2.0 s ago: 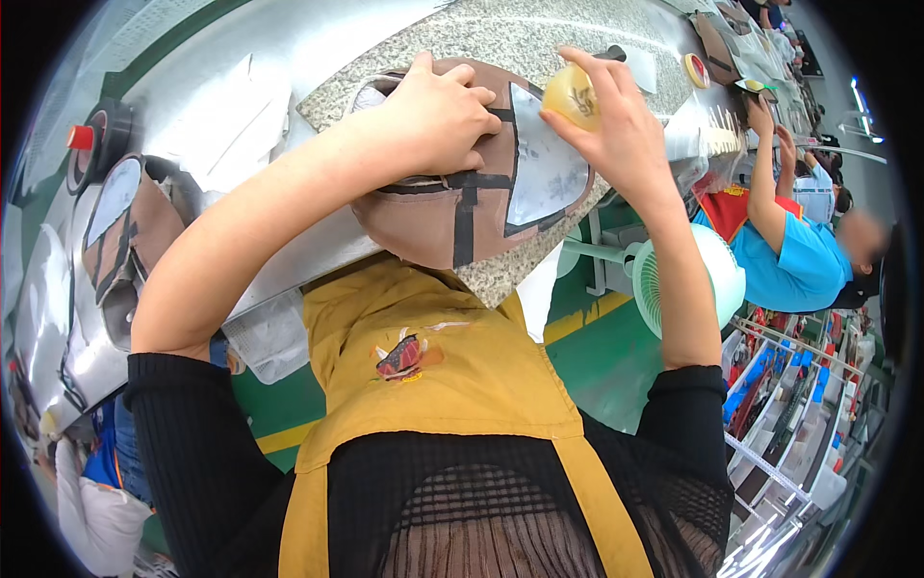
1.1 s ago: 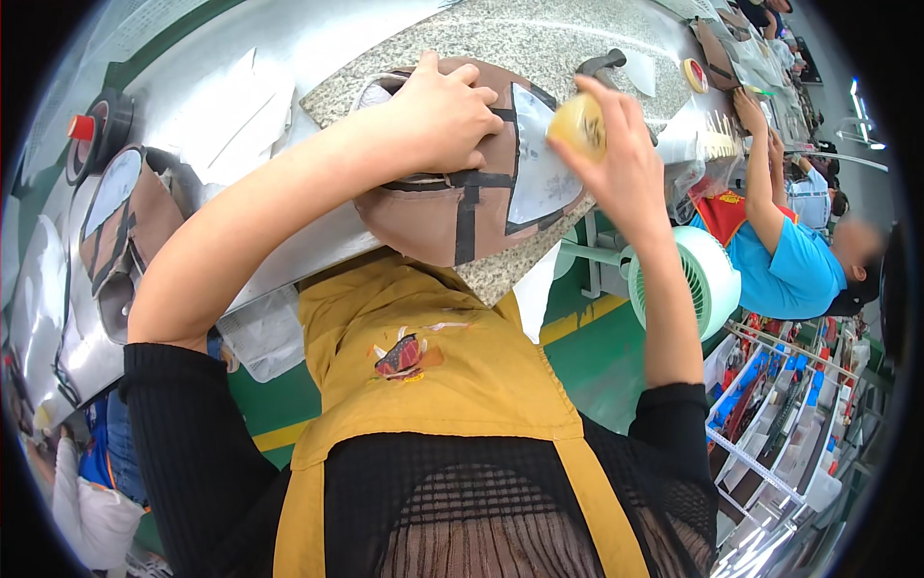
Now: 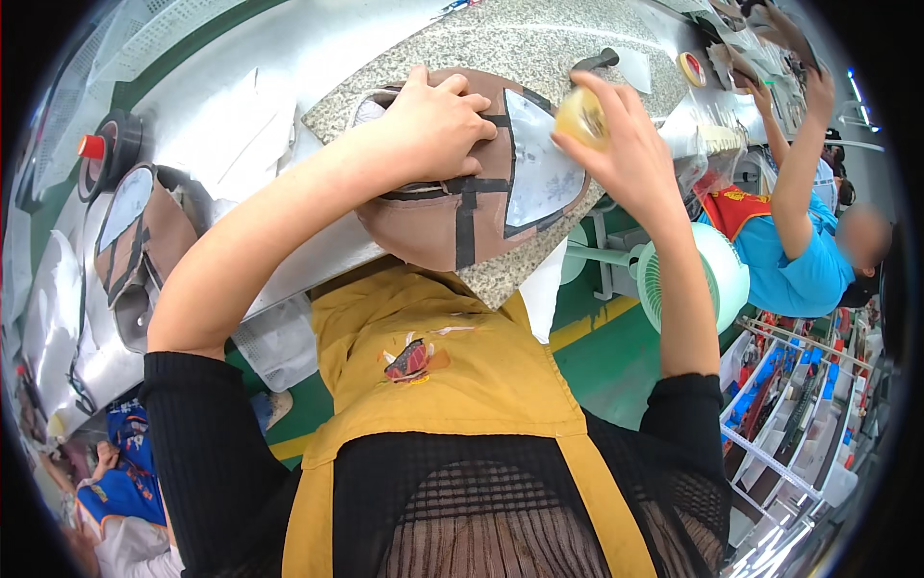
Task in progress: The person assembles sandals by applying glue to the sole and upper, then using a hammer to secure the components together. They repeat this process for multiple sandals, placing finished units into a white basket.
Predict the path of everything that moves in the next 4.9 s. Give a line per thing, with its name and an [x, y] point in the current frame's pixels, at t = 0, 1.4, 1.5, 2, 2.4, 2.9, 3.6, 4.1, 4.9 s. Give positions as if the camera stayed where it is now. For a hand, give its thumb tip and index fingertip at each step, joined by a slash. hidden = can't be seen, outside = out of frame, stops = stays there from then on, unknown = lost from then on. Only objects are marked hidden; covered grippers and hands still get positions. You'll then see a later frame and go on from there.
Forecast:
brown shoe upper with black strips: [472, 171] [466, 157] [462, 160] [449, 17] [432, 65] [423, 82] [415, 52] [489, 166] [524, 373]
small yellow glue container: [583, 118] [658, 64] stops
left hand: [463, 167]/[480, 134] [406, 150]/[430, 100] [342, 214]/[368, 155] outside/[367, 7] [303, 49]/[376, 31] [325, 74]/[403, 55] [237, 82]/[331, 34] [275, 108]/[371, 108] [508, 346]/[502, 332]
right hand: [562, 134]/[577, 76] [637, 73]/[653, 49] [643, 118]/[644, 98] [632, 138]/[615, 114] [522, 91]/[543, 53] [487, 73]/[504, 63] [562, 29]/[577, 12] [548, 123]/[555, 72] [547, 346]/[531, 327]

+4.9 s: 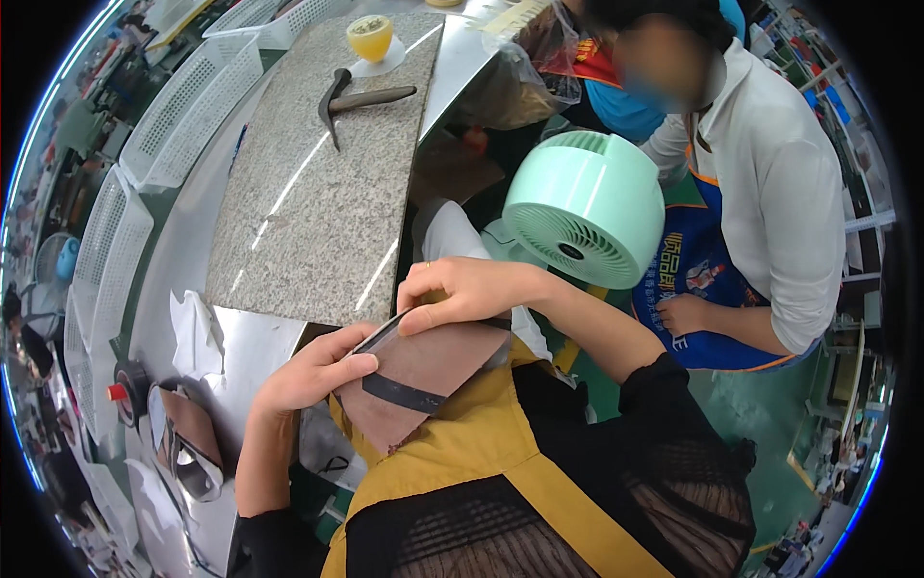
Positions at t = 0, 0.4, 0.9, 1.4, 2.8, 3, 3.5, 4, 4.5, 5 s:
brown shoe upper with black strips: [426, 368] [435, 364] [403, 379] [423, 370] [407, 344] [412, 345] [414, 331] [418, 324] [406, 330] [405, 324]
left hand: [379, 357]/[393, 347] [399, 369]/[397, 356] [357, 385]/[351, 376] [377, 383]/[374, 354] [373, 325]/[368, 322] [377, 328]/[376, 324] [382, 311]/[373, 307] [406, 294]/[401, 286] [393, 306]/[388, 298] [390, 300]/[390, 289]
right hand: [408, 335]/[411, 326] [421, 348]/[432, 325] [428, 349]/[420, 341] [449, 334]/[443, 329] [413, 298]/[416, 293] [418, 301]/[421, 296] [423, 285]/[425, 279] [418, 276]/[413, 270] [419, 279]/[406, 275] [385, 159]/[368, 136]

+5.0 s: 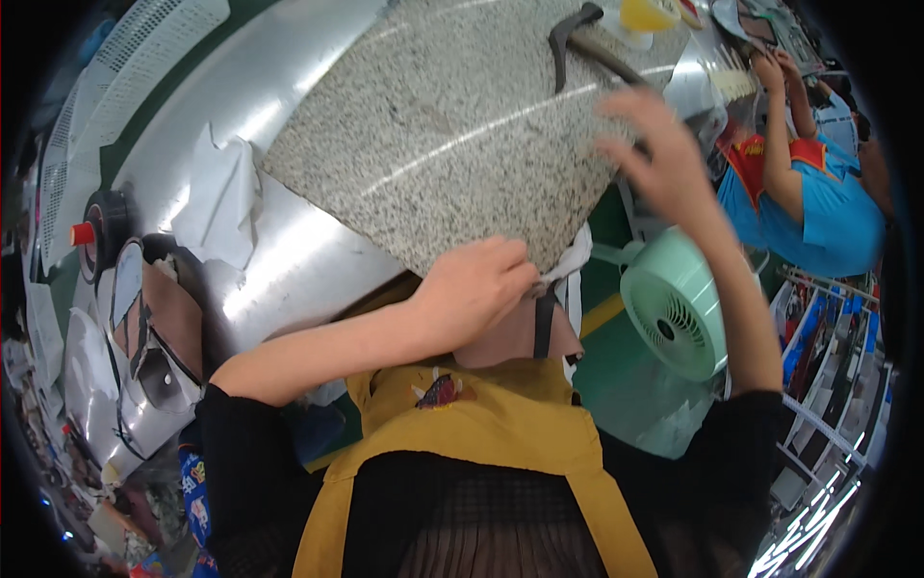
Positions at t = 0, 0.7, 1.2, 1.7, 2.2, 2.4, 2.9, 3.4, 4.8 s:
brown shoe upper with black strips: [523, 327] [525, 334] [526, 336] [525, 332] [521, 334] [524, 333] [511, 334] [517, 332] [503, 339]
cobbler's hammer with wooden handle: [582, 43] [633, 212] [606, 316] [611, 315] [592, 325] [623, 317] [575, 330] [589, 316] [557, 323]
left hand: [517, 289]/[526, 280] [503, 302]/[533, 285] [501, 300]/[521, 291] [501, 293]/[519, 285] [490, 295]/[515, 282] [490, 295]/[515, 284] [483, 292]/[499, 283] [472, 293]/[494, 286] [456, 300]/[471, 294]
right hand: [605, 144]/[607, 106] [633, 229]/[614, 230] [602, 315]/[591, 286] [595, 327]/[585, 285] [582, 338]/[569, 298] [590, 344]/[584, 288] [572, 346]/[560, 293] [580, 337]/[559, 289] [555, 330]/[534, 294]

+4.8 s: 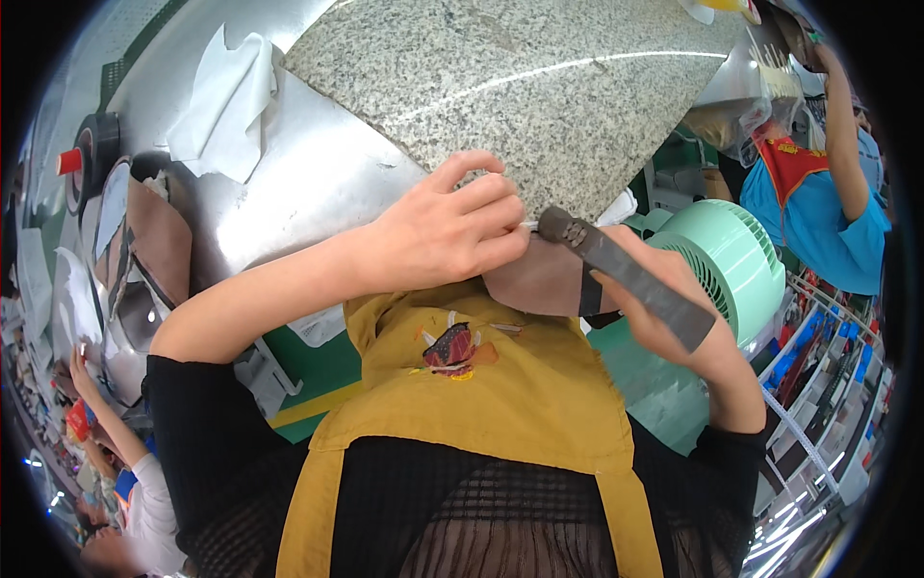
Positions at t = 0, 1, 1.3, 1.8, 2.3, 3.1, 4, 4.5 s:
brown shoe upper with black strips: [546, 280] [527, 281] [555, 280] [557, 273] [538, 274] [547, 279] [560, 278] [541, 287]
cobbler's hammer with wooden handle: [618, 267] [584, 289] [652, 249] [658, 268] [606, 283] [626, 262] [660, 280] [600, 304]
left hand: [495, 232]/[515, 226] [490, 231]/[504, 223] [511, 236]/[517, 231] [501, 233]/[518, 227] [492, 228]/[509, 219] [505, 233]/[512, 226] [515, 244]/[533, 245] [499, 241]/[520, 238]
right hand: [609, 277]/[590, 233] [580, 297]/[561, 249] [627, 270]/[616, 240] [628, 292]/[616, 243] [598, 305]/[582, 248] [602, 284]/[588, 243] [623, 307]/[609, 247] [597, 311]/[582, 262]

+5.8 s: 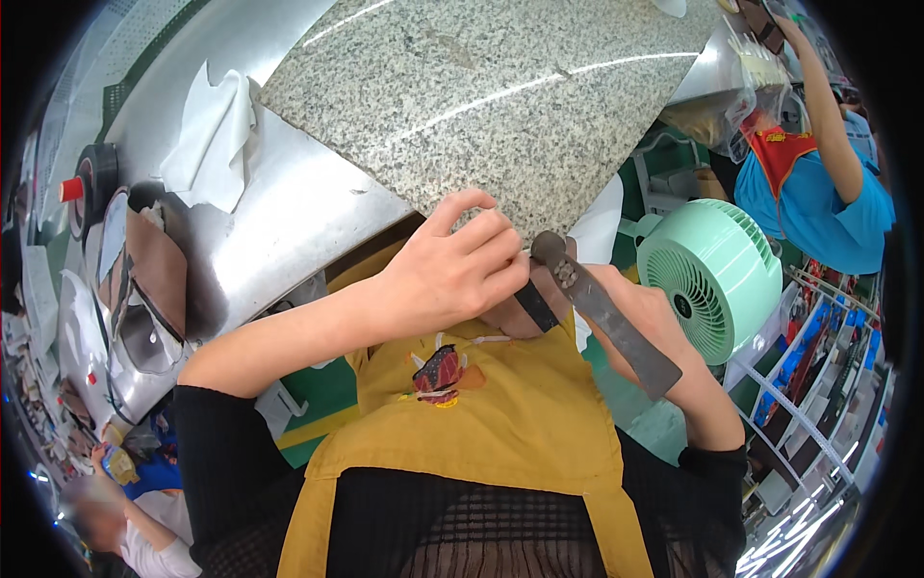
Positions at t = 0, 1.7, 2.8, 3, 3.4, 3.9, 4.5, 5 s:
brown shoe upper with black strips: [528, 301] [524, 300] [525, 301] [512, 297] [517, 305] [513, 298] [502, 297] [503, 301]
cobbler's hammer with wooden handle: [598, 303] [630, 290] [623, 296] [598, 304] [601, 305] [603, 298] [584, 301] [587, 298]
left hand: [493, 270]/[515, 260] [476, 271]/[489, 266] [494, 273]/[518, 258] [493, 261]/[510, 247] [491, 263]/[510, 257] [480, 264]/[499, 254] [471, 261]/[492, 248] [467, 270]/[488, 256]
right hand: [595, 323]/[576, 269] [582, 326]/[560, 272] [608, 306]/[596, 265] [593, 309]/[578, 272] [590, 306]/[580, 270] [592, 307]/[577, 266] [576, 304]/[559, 269] [572, 308]/[556, 272]

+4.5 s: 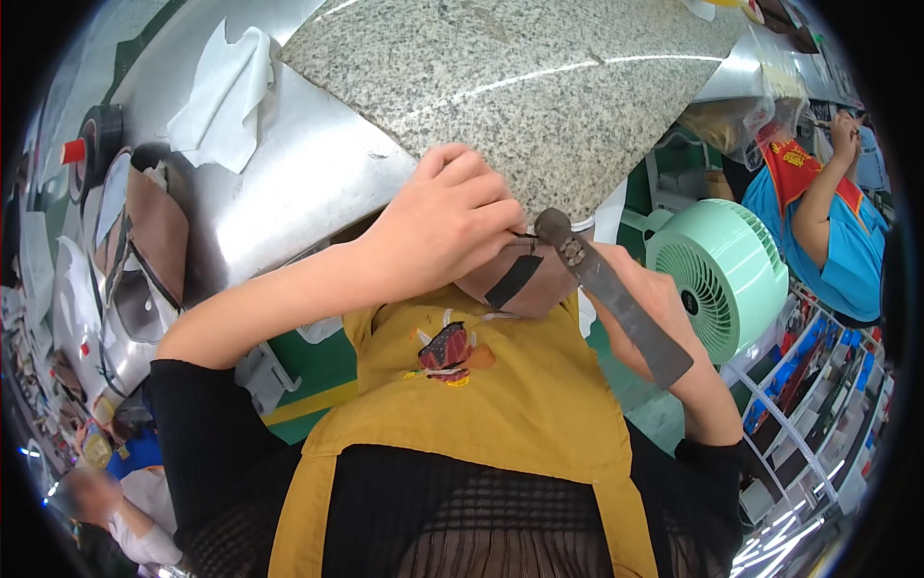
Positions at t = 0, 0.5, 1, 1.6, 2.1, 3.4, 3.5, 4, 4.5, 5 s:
brown shoe upper with black strips: [520, 276] [521, 280] [523, 285] [526, 314] [540, 273] [535, 277] [534, 277] [524, 281] stops
cobbler's hammer with wooden handle: [603, 286] [608, 284] [675, 261] [642, 257] [670, 200] [636, 272] [641, 266] [605, 292] [620, 274] [672, 256]
left hand: [490, 238]/[514, 226] [485, 246]/[509, 233] [528, 236]/[538, 233] [539, 278]/[534, 269] [536, 228]/[546, 217] [508, 238]/[530, 223] [507, 240]/[531, 225] [507, 234]/[524, 226] [501, 245]/[522, 232] [528, 231]/[535, 226]
right hand: [595, 288]/[581, 252] [592, 292]/[579, 255] [638, 283]/[628, 249] [585, 290]/[592, 247] [630, 235]/[634, 202] [614, 278]/[608, 242] [617, 277]/[611, 240] [592, 297]/[588, 251] [601, 283]/[592, 246] [638, 272]/[629, 239]

